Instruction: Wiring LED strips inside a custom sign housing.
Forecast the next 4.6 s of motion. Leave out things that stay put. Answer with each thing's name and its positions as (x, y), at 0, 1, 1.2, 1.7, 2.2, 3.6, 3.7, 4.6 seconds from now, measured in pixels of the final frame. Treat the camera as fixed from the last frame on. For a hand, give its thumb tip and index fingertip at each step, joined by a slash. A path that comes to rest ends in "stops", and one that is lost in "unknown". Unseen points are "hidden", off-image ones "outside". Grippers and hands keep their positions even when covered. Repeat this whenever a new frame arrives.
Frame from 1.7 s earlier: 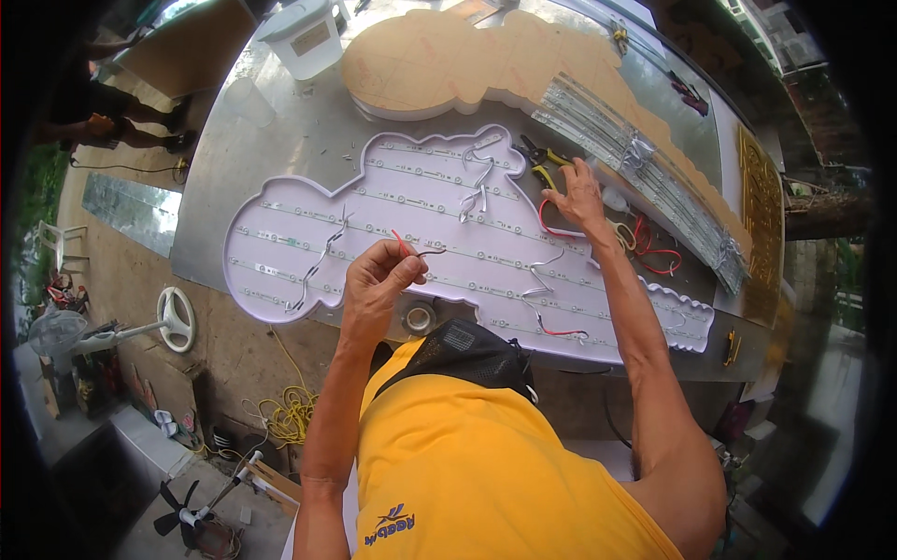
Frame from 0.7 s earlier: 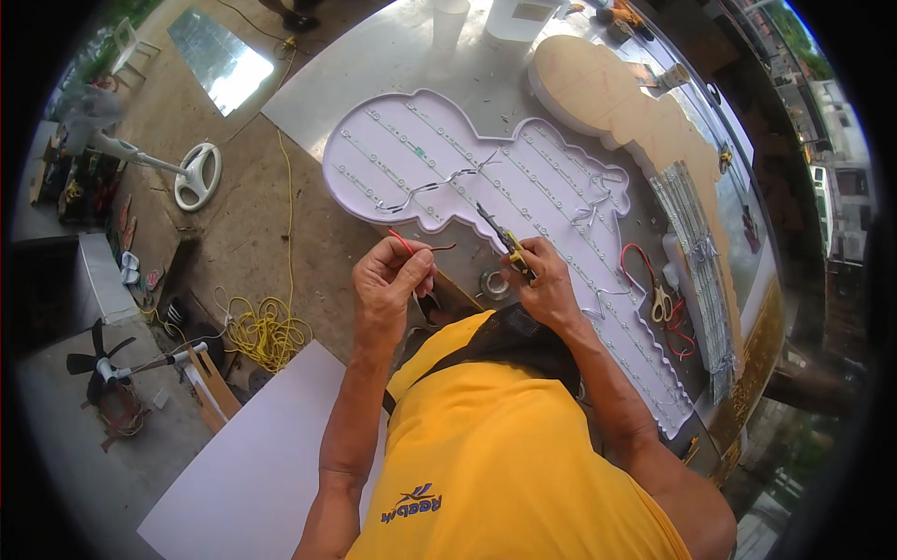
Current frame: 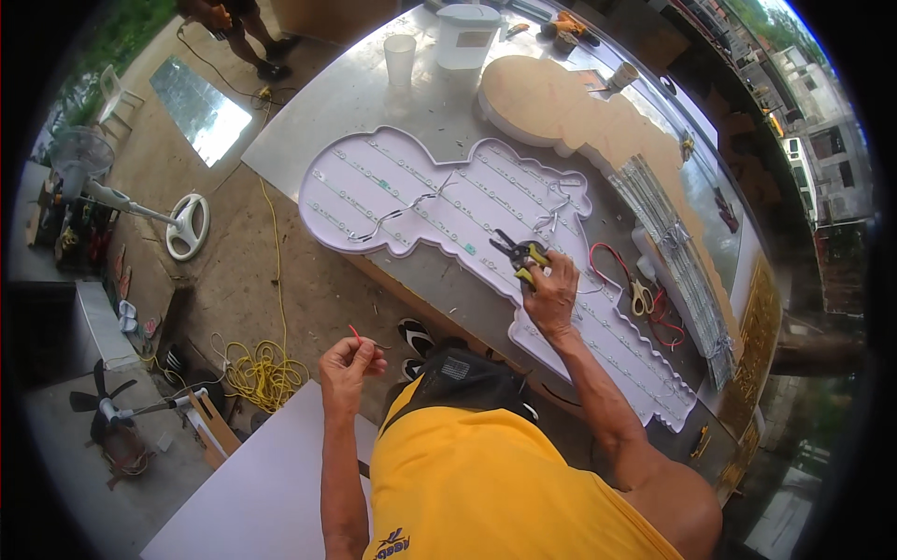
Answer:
yellow and black wire stripper: (523, 258) (430, 287) (415, 295) (408, 300) hidden (395, 307) (390, 313) (357, 323)
short red wires: (363, 343) (362, 279) (354, 292) (353, 296) (355, 295) (338, 303) (333, 307) (322, 333)
left hand: (370, 342)/(375, 344) (369, 274)/(373, 269) (362, 285)/(366, 280) (361, 292)/(363, 286) (366, 293)/(364, 285) (355, 302)/(358, 303) (342, 310)/(349, 310) (323, 343)/(325, 338)
right hand: (524, 283)/(530, 264) (437, 309)/(442, 324) (421, 317)/(429, 328) (414, 323)/(424, 326) unknown

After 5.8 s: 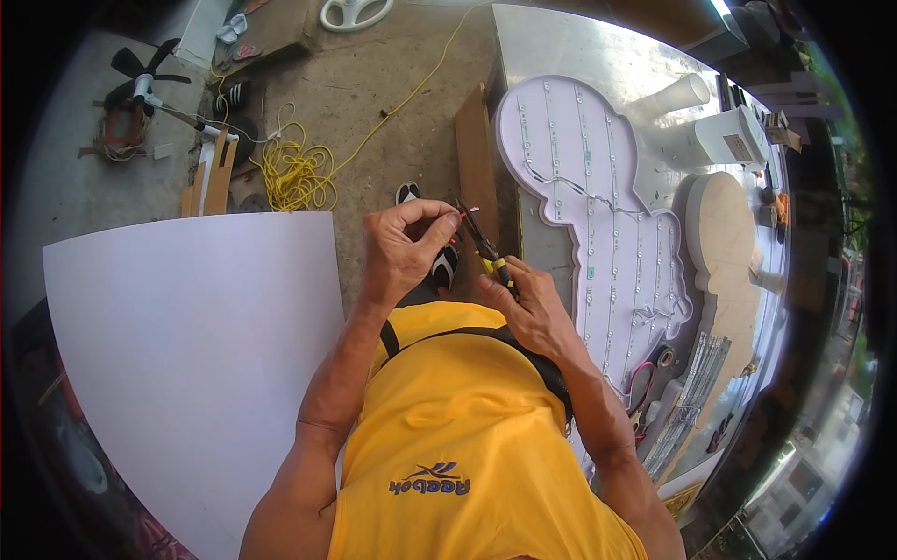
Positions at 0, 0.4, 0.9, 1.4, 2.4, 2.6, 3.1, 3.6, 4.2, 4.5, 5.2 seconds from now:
yellow and black wire stripper: (488, 253) (487, 255) (487, 250) (529, 199) (517, 185) (512, 187) (554, 185) (585, 187) (533, 223) (506, 236) (498, 241)
short red wires: (455, 228) (453, 229) (453, 236) (444, 224) (464, 245) (496, 256) (490, 234) (493, 240) (468, 237) (442, 249) (445, 261)
left hand: (454, 215)/(453, 213) (448, 216)/(449, 212) (455, 213)/(461, 215) (409, 203)/(426, 188) (373, 195)/(412, 204) (477, 248)/(474, 231) (485, 238)/(482, 223) (487, 253)/(479, 242) (472, 203)/(471, 204) (468, 198)/(466, 198) (463, 207)/(463, 205)
right hand: (481, 281)/(489, 287) (479, 281)/(492, 288) (485, 280)/(489, 297) (502, 227)/(491, 235) (495, 227)/(491, 223) (486, 237)/(486, 233) (515, 235)/(513, 239) (543, 231)/(540, 232) (530, 247)/(513, 261) (503, 263)/(497, 278) (492, 270)/(500, 282)

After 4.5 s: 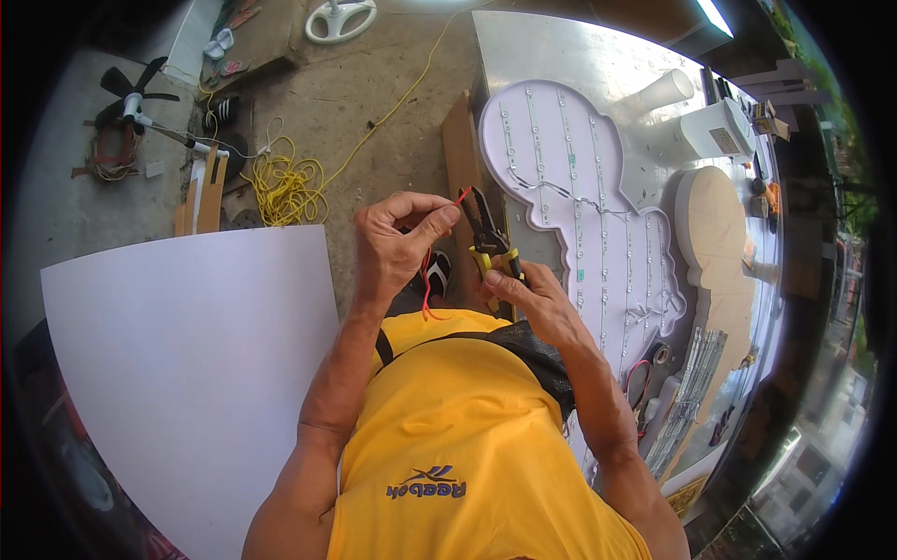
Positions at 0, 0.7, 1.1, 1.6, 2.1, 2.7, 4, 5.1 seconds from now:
yellow and black wire stripper: (491, 245) (483, 251) (481, 253) (483, 257) (487, 235) (464, 208) (457, 245) (455, 248)
short red wires: (428, 262) (431, 273) (430, 258) (428, 260) (409, 261) (428, 242) (409, 220) (400, 224)
left hand: (451, 210)/(449, 209) (447, 219)/(446, 217) (442, 221)/(442, 218) (445, 223)/(443, 219) (398, 213)/(409, 219) (418, 213)/(426, 211) (422, 221)/(427, 222) (419, 221)/(422, 222)
right hand: (488, 273)/(485, 287) (479, 279)/(487, 290) (477, 284)/(483, 283) (474, 283)/(491, 285) (490, 253)/(478, 279) (441, 257)/(447, 250) (455, 271)/(467, 290) (459, 280)/(477, 272)

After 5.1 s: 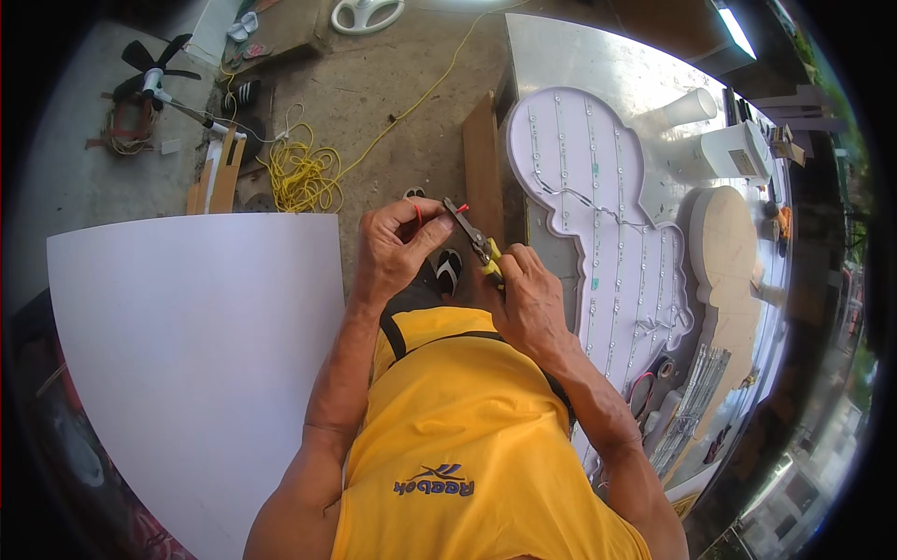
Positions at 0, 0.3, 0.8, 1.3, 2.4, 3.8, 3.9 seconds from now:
yellow and black wire stripper: (481, 246) (511, 233) (574, 287) (651, 400) hidden (661, 389) (661, 389)
short red wires: (428, 218) (433, 249) (409, 241) (417, 221) (400, 213) hidden hidden
left hand: (447, 217)/(449, 218) (433, 222)/(441, 217) (410, 210)/(414, 201) (435, 216)/(434, 209) (409, 205)/(409, 202) (543, 182)/(544, 182) (541, 183)/(543, 184)
right hand: (481, 279)/(499, 273) (520, 241)/(500, 273) (565, 311)/(573, 297) (644, 396)/(648, 406) (564, 188)/(566, 191) (533, 201)/(537, 212) (534, 202)/(537, 214)

